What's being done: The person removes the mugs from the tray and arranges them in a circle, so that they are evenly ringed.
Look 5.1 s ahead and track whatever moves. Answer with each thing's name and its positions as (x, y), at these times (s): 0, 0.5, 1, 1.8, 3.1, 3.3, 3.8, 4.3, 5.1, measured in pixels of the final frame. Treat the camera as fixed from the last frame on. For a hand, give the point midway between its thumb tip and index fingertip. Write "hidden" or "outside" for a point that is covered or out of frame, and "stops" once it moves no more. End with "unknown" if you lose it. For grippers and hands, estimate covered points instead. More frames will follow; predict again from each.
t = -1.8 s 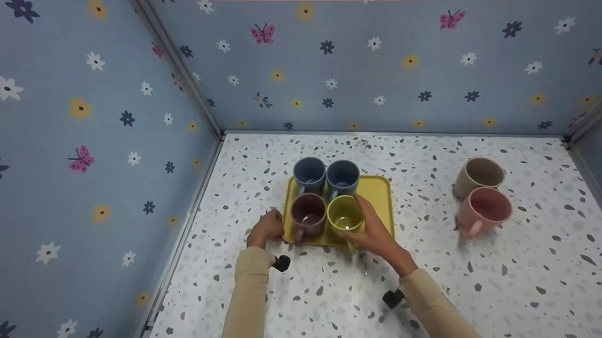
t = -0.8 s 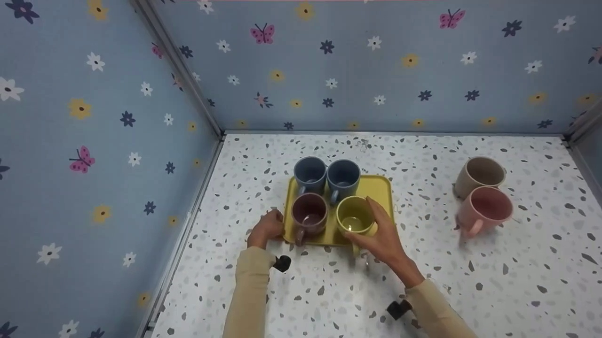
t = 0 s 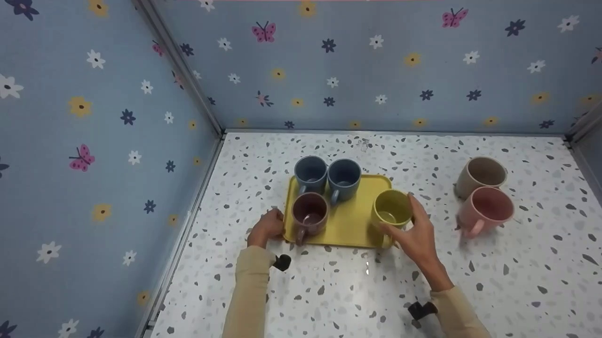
yellow mug: (391, 211) (414, 211) (429, 214) (436, 219) (445, 223) (448, 223) (450, 223) stops
right hand: (388, 204) (411, 205) (426, 207) (431, 211) (438, 214) (441, 214) (444, 213) stops

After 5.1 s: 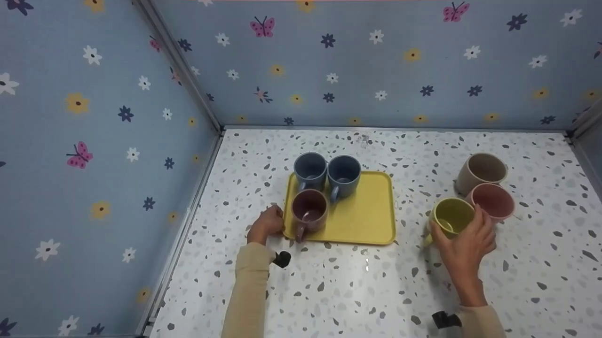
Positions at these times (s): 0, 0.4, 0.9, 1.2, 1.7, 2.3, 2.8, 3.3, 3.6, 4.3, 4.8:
right hand: (446, 209) (442, 204) (419, 193) (408, 187) (384, 185) (347, 195) (328, 202) (309, 203) (304, 201) (304, 204) (309, 210)

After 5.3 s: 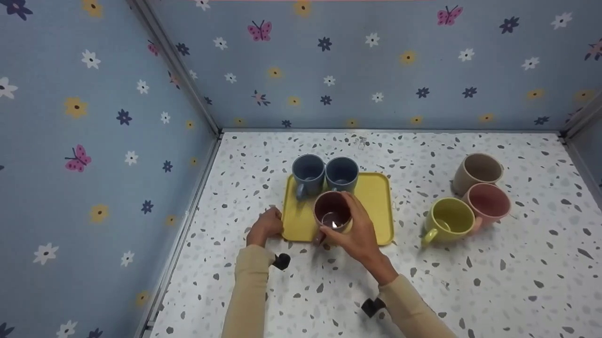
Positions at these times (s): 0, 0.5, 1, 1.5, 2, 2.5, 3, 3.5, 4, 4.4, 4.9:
plum mug: (332, 213) (356, 205) (373, 201) (391, 200) (402, 197) (406, 193) (410, 193) stops
right hand: (325, 205) (347, 197) (365, 193) (383, 191) (394, 189) (397, 187) (402, 188) stops

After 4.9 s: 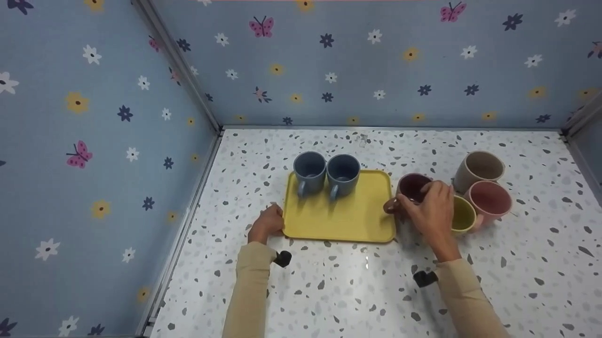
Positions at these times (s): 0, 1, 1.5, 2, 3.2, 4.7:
right hand: (405, 189) (405, 190) (406, 190) (407, 186) (363, 162) (337, 163)

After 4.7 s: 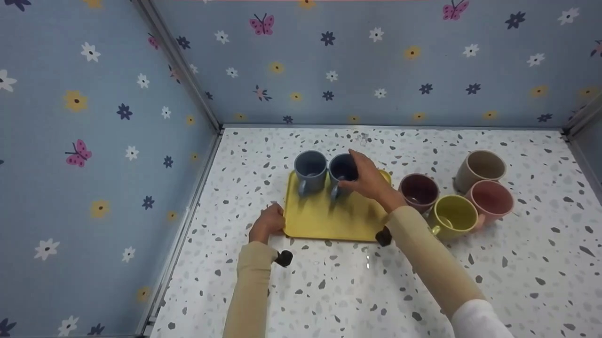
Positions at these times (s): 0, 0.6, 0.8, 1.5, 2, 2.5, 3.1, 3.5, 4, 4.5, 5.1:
blue mug: (344, 173) (346, 173) (349, 173) (374, 160) (395, 158) (408, 160) (417, 163) stops
right hand: (338, 163) (340, 165) (342, 164) (368, 149) (392, 146) (405, 148) (414, 151) (413, 150) (412, 151) (411, 149) (385, 136)

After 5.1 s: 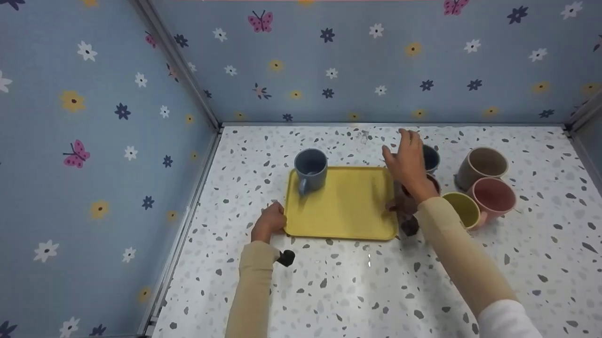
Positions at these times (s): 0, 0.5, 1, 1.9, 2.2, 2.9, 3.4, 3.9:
blue mug: (310, 168) (310, 168) (310, 168) (309, 168) (312, 169) (315, 169) (328, 165) (362, 135)
right hand: (385, 134) (341, 149) (314, 161) (301, 156) (301, 158) (306, 161) (320, 156) (354, 127)

